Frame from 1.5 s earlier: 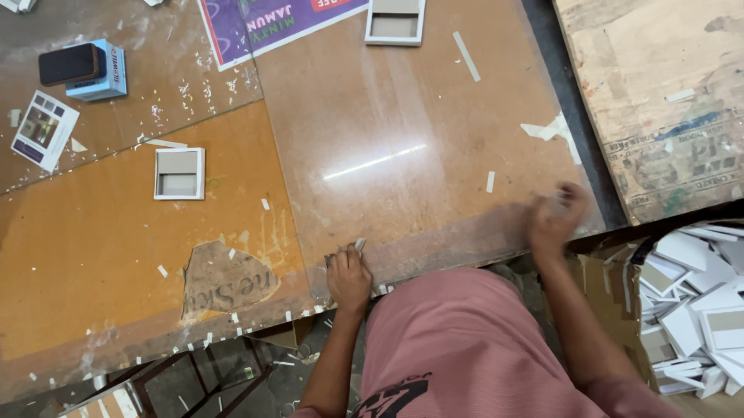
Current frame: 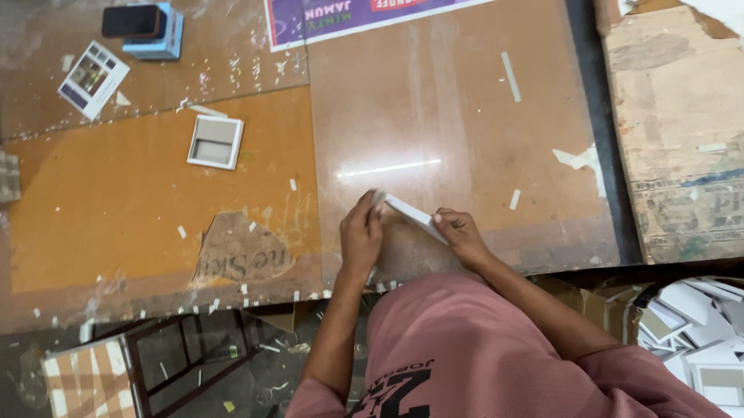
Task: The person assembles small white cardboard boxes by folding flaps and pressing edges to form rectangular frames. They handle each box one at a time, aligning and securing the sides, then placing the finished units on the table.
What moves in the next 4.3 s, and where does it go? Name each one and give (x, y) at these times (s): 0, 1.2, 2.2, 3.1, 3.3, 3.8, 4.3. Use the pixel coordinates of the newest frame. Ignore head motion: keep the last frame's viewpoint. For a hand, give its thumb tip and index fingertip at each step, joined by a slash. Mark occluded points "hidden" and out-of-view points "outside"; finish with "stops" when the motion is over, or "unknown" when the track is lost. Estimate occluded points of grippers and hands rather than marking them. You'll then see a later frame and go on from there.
small white cardboard box: (415, 217) (404, 228) (390, 219) (400, 227) (398, 224) (411, 229) (413, 210)
flat grey sanding stick: (372, 211) (369, 220) (374, 241) (364, 226) (409, 251) (348, 219) (387, 229)
left hand: (375, 210)/(374, 192) (369, 225)/(367, 195) (401, 239)/(389, 211) (368, 222)/(365, 205) (407, 249)/(413, 233) (355, 205)/(360, 206) (399, 227)/(398, 214)
right hand: (435, 216)/(432, 231) (425, 243)/(408, 239) (418, 249)/(405, 237) (420, 239)/(408, 230) (422, 239)/(408, 230) (426, 252)/(409, 226) (421, 235)/(411, 209)

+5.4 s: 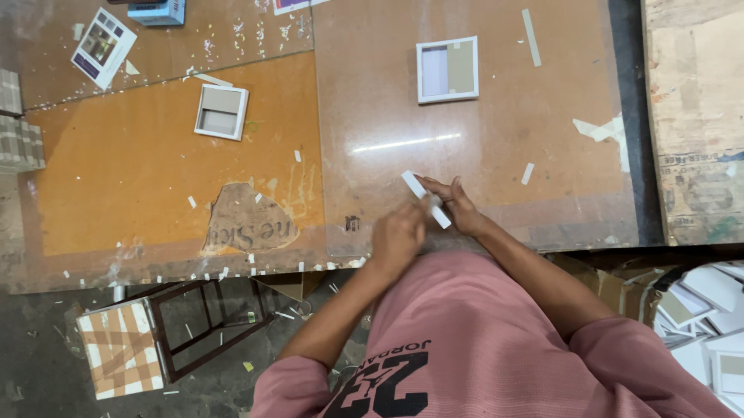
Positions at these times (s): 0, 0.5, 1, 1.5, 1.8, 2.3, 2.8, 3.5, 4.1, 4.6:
small white cardboard box: (427, 199) (422, 195) (402, 176) (408, 183) (414, 192) (409, 190) (414, 192) (409, 192) (412, 186) (410, 181)
flat grey sanding stick: (416, 216) (420, 218) (367, 186) (414, 205) (378, 174) (373, 170) (418, 223) (381, 185) (377, 165) (411, 208)
left hand: (419, 215)/(430, 195) (423, 216)/(431, 200) (376, 181)/(370, 163) (420, 207)/(423, 187) (382, 173)/(386, 153) (381, 171)/(377, 152) (417, 224)/(428, 203) (395, 178)/(393, 166) (383, 160)/(383, 143) (413, 204)/(420, 188)
right hand: (458, 178)/(412, 179) (458, 174)/(411, 176) (419, 216)/(410, 200) (425, 212)/(424, 215) (426, 217)/(414, 202) (425, 219)/(411, 200) (433, 223)/(418, 209) (421, 221)/(413, 203) (423, 212)/(412, 187) (426, 212)/(416, 199)

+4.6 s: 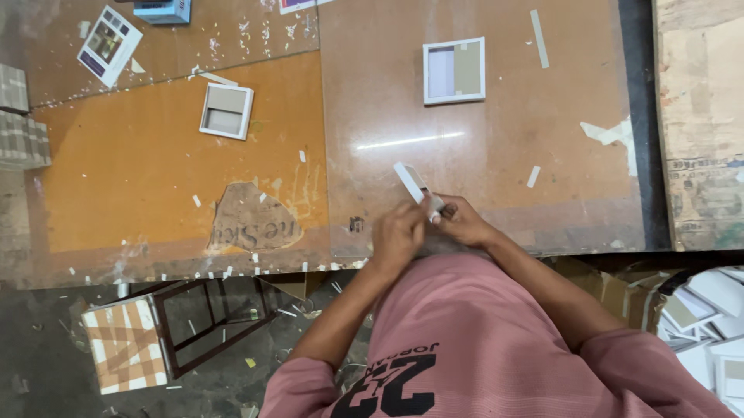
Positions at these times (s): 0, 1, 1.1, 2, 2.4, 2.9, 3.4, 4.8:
small white cardboard box: (416, 190) (443, 174) (444, 172) (459, 168) (459, 165) (442, 169) (440, 175) (688, 330)
flat grey sanding stick: (416, 217) (401, 152) (402, 154) (410, 150) (417, 149) (454, 178) (412, 197) (346, 208)
left hand: (418, 213)/(426, 198) (426, 147)/(432, 142) (426, 151)/(432, 145) (414, 143)/(413, 140) (422, 151)/(421, 143) (457, 175)/(461, 170) (438, 208)/(441, 206) (358, 190)/(351, 181)
right hand: (432, 222)/(421, 208) (448, 210)/(464, 144) (448, 208)/(466, 145) (448, 210)/(473, 140) (448, 209)/(474, 139) (450, 208)/(481, 138) (452, 212)/(461, 152) (518, 185)/(544, 162)

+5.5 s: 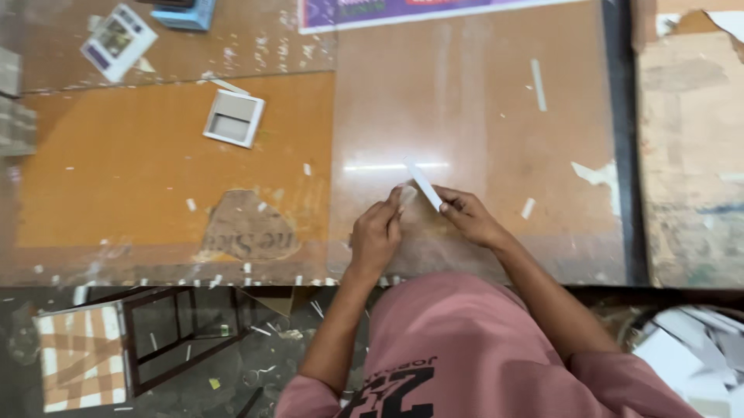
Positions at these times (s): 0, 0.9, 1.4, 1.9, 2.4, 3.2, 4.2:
small white cardboard box: (424, 187) (431, 207) (429, 208) (424, 218) (419, 219) (422, 210) (427, 217)
flat grey sanding stick: (393, 209) (424, 224) (409, 213) (399, 213) (402, 222) (408, 213) (434, 246)
left hand: (397, 217)/(400, 193) (429, 222)/(440, 200) (437, 214)/(427, 187) (413, 208)/(415, 188) (415, 218)/(421, 198) (422, 211)/(422, 202) (441, 244)/(442, 226)
right hand: (439, 210)/(431, 196) (444, 231)/(434, 212) (438, 240)/(431, 221) (437, 235)/(422, 220) (435, 239)/(423, 226) (439, 236)/(430, 224) (458, 236)/(428, 213)

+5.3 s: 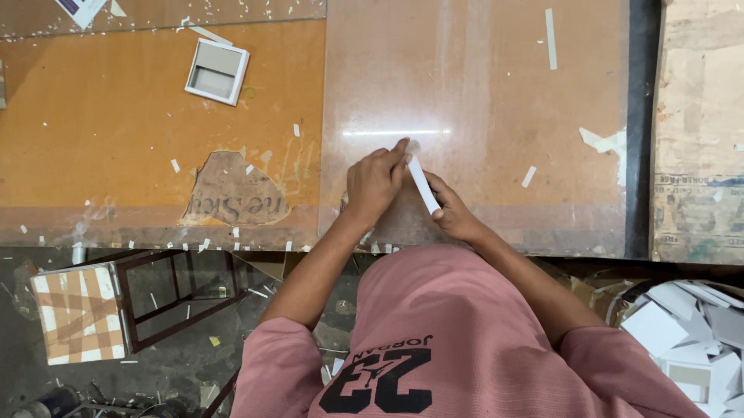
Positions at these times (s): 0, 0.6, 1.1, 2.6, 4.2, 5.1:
small white cardboard box: (423, 186) (412, 191) (423, 181) (428, 173) (416, 170) hidden
flat grey sanding stick: (393, 165) (355, 140) (417, 199) (385, 150) (407, 193) (363, 220)
left hand: (408, 159)/(407, 143) (375, 141)/(371, 124) (423, 194)/(430, 177) (397, 149)/(409, 134) (424, 200)/(434, 191) (376, 225)/(383, 213)
right hand: (439, 214)/(418, 171) (417, 224)/(408, 188) (420, 214)/(419, 194) (439, 213)/(450, 143) (430, 210)/(427, 151) (669, 312)/(735, 344)

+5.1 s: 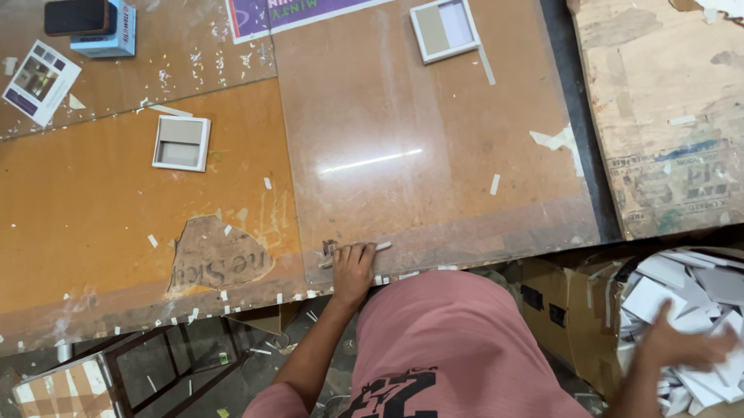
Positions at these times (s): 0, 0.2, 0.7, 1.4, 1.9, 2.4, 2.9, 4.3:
small white cardboard box: (444, 28) (444, 28) (431, 20) (445, 189) (443, 192) (437, 198) (424, 217) (435, 218)
flat grey sanding stick: (357, 254) (358, 255) (353, 251) (396, 220) (385, 214) (390, 228) (387, 211) (368, 183)
left hand: (370, 257)/(374, 244) (369, 256)/(371, 243) (366, 249)/(364, 236) (410, 220)/(420, 211) (393, 210)/(397, 204) (402, 219)/(407, 216) (390, 210)/(396, 189) (381, 182)/(379, 168)
right hand: (662, 286)/(728, 305) (520, 195)/(550, 179) (397, 58)/(429, 12) (425, 225)/(427, 189) (425, 232)/(424, 194) (426, 240)/(422, 204) (430, 252)/(420, 216) (435, 219)/(423, 217)

